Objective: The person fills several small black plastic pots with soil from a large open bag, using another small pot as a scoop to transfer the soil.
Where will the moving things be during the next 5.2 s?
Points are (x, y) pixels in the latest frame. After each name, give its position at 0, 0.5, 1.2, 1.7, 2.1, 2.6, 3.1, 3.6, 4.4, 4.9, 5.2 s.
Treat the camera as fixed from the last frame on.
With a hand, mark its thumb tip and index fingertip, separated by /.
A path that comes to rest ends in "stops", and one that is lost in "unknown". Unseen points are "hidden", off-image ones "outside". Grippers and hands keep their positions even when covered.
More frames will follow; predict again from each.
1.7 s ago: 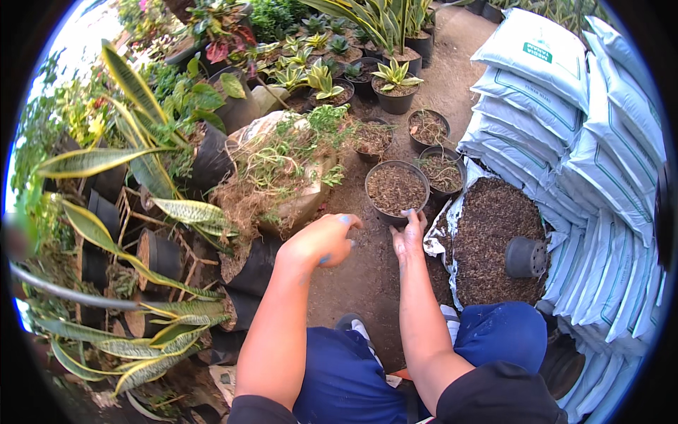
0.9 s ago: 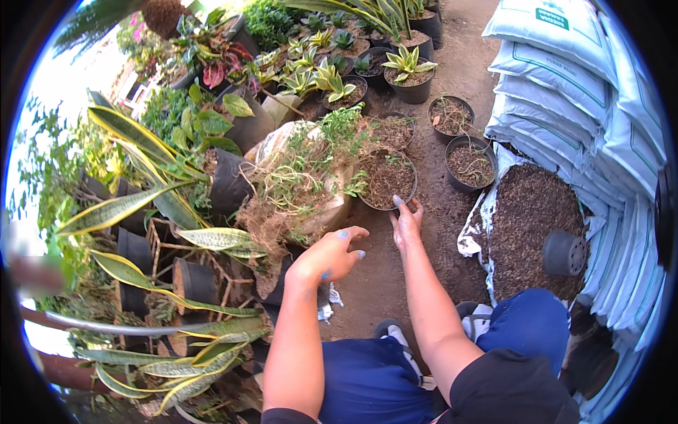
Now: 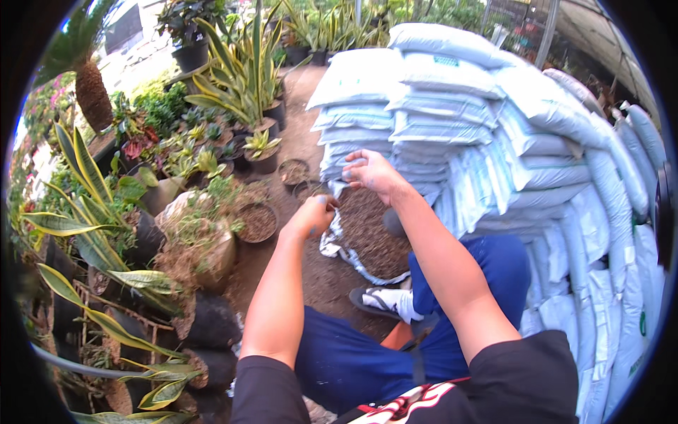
dusty brownish plastic pot: (511, 282) (511, 282) (511, 282) (511, 279) (510, 278) (512, 279) (523, 274) (518, 277) (530, 282) (533, 281) (538, 282)
left hand: (331, 215)/(336, 207) (382, 190)/(391, 179) (525, 263)/(529, 260) (489, 294)/(497, 283) (487, 293)/(497, 282) (478, 293)/(496, 283) (500, 261)/(492, 255) (504, 274)/(503, 271) (514, 269)/(516, 269) (517, 266)/(517, 266) (521, 266)/(521, 266)
right hand: (346, 174)/(346, 162) (466, 183)/(455, 158) (527, 291)/(529, 283) (505, 299)/(509, 288) (503, 292)/(504, 288) (507, 295)/(507, 291) (520, 289)/(521, 284) (523, 304)/(541, 299) (547, 302)/(531, 292) (545, 298)/(537, 292) (546, 297)/(537, 289)

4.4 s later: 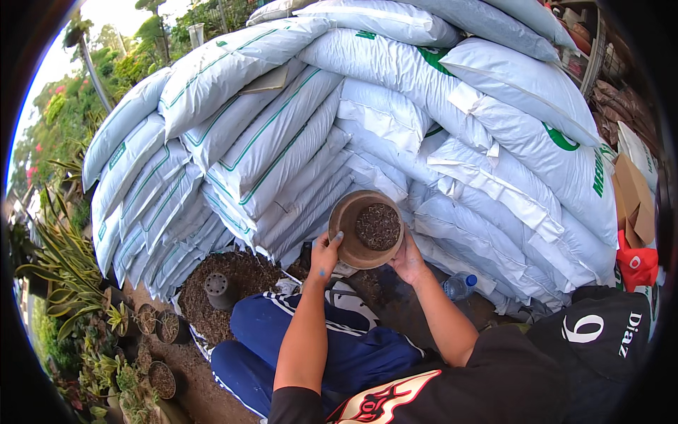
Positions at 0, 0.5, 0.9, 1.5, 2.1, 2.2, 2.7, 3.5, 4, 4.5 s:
dusty brownish plastic pot: (367, 229) (365, 228) (366, 229) (325, 233) (160, 350) (159, 367) (210, 392) (204, 386) stops
left hand: (341, 234)/(345, 229) (338, 231)/(341, 228) (339, 230)/(342, 226) (288, 229)/(290, 227) (149, 351)/(147, 349) (147, 373)/(146, 372) (183, 418)/(177, 408) (193, 359)/(196, 349) (214, 355)/(223, 334) (219, 371)/(220, 359)
right hand: (406, 224)/(385, 227) (404, 219)/(391, 220) (401, 221)/(387, 219) (365, 234)/(350, 227) (199, 329)/(194, 312) (190, 344)/(189, 332) (237, 379)/(235, 368) (249, 341)/(247, 337) (301, 315)/(301, 304) (299, 304)/(304, 285)

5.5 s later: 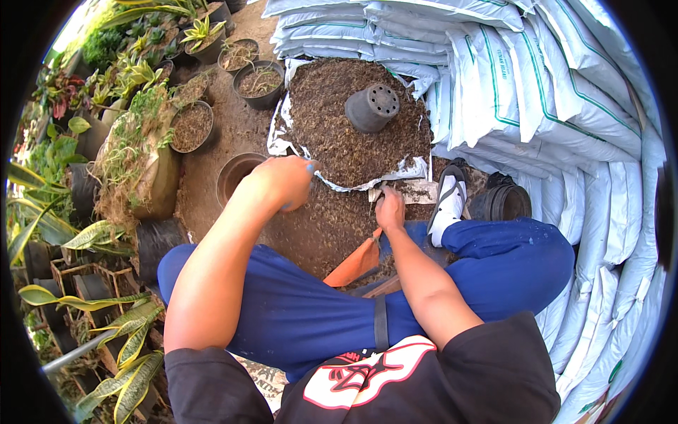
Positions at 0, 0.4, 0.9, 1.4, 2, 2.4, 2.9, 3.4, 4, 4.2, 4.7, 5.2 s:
left hand: (302, 186)/(311, 169) (295, 193)/(316, 176) (291, 199)/(311, 179) (291, 200)/(309, 182) (301, 199)/(311, 180) (295, 200)/(303, 180) (296, 198)/(305, 179) (293, 200)/(302, 181) (288, 199)/(297, 180) (291, 199)/(300, 180) (259, 209)/(267, 187) (234, 218)/(247, 203)
right hand: (383, 201)/(384, 187) (378, 206)/(375, 192) (397, 192)/(404, 182) (363, 215)/(377, 194) (365, 223)/(373, 206) (368, 211)/(389, 198) (344, 211)/(364, 195) (349, 212)/(374, 196) (331, 221)/(343, 194) (340, 217)/(362, 192) (310, 220)/(322, 186) (334, 234)/(319, 194)

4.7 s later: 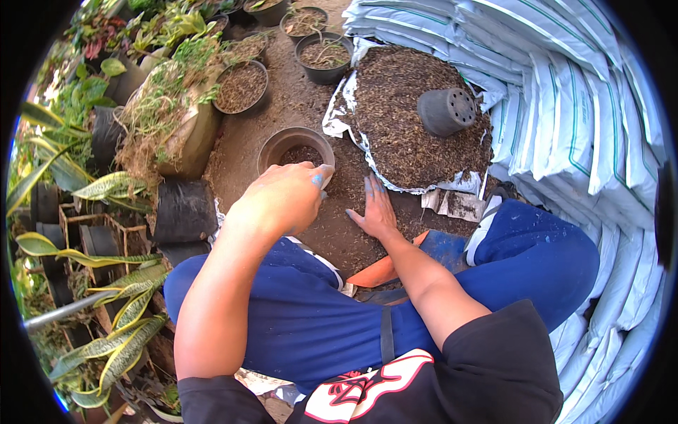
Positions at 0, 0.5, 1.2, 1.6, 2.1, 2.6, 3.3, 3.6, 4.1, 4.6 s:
left hand: (312, 194)/(325, 171) (279, 198)/(295, 183) (269, 207)/(287, 189) (267, 199)/(285, 183) (272, 194)/(288, 184) (282, 186)/(292, 179) (272, 195)/(286, 186) (268, 201)/(286, 189) (261, 191)/(284, 175) (266, 188)/(277, 173)
right hand: (351, 211)/(370, 178) (373, 231)/(366, 186) (351, 218)/(351, 175) (347, 207)/(344, 192) (360, 183)/(367, 179) (343, 128)/(335, 130) (356, 205)/(360, 175) (375, 227)/(384, 187) (338, 201)/(342, 168) (343, 240)/(330, 208)

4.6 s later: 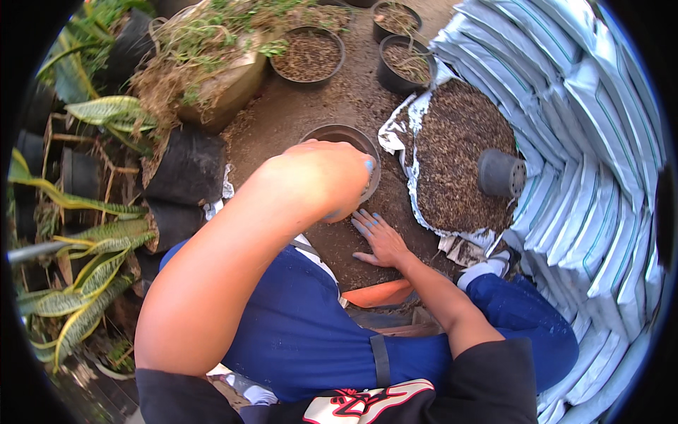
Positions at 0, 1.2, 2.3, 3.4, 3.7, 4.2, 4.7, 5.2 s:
left hand: (336, 188)/(345, 172) (353, 180)/(361, 161) (344, 182)/(356, 174) (329, 185)/(346, 176) (343, 178)/(354, 171) (356, 181)/(366, 175) (354, 177)/(362, 173) (450, 163)/(439, 122)
right hand: (357, 252)/(357, 216) (354, 238)/(359, 232) (392, 150)/(385, 138) (347, 243)/(359, 205) (364, 236)/(356, 226) (391, 254)/(382, 244) (403, 177)/(402, 169) (439, 126)/(388, 114)

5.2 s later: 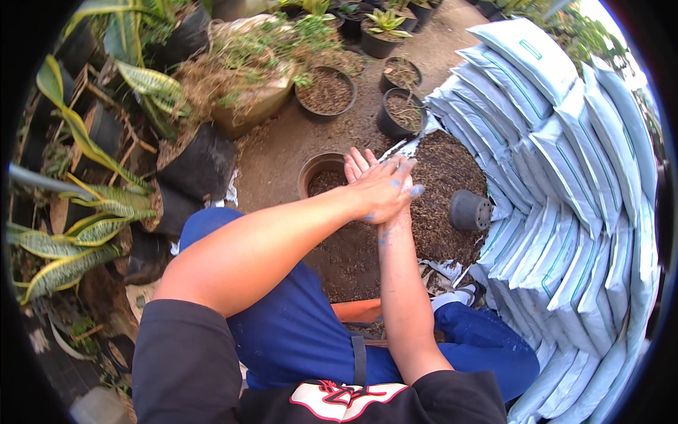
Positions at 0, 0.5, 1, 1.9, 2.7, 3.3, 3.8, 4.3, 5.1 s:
small grey-black scoop pot: (470, 211) (470, 211) (457, 206) (465, 257) (422, 270) (428, 253) (452, 226) (502, 222) (460, 267)
left hand: (419, 187)/(412, 156) (427, 190)/(427, 164) (410, 212)/(422, 185) (383, 214)/(391, 215) (388, 216)/(399, 210) (391, 218)/(397, 221) (395, 217)/(398, 223) (429, 203)/(417, 199) (435, 201)/(418, 181)
right hand: (412, 161)/(371, 149) (484, 167)/(460, 159) (453, 216)/(465, 189) (465, 256)/(455, 253) (427, 271)/(420, 269) (440, 251)/(423, 254) (468, 224)/(450, 232) (501, 230)/(505, 224) (462, 259)/(472, 262)

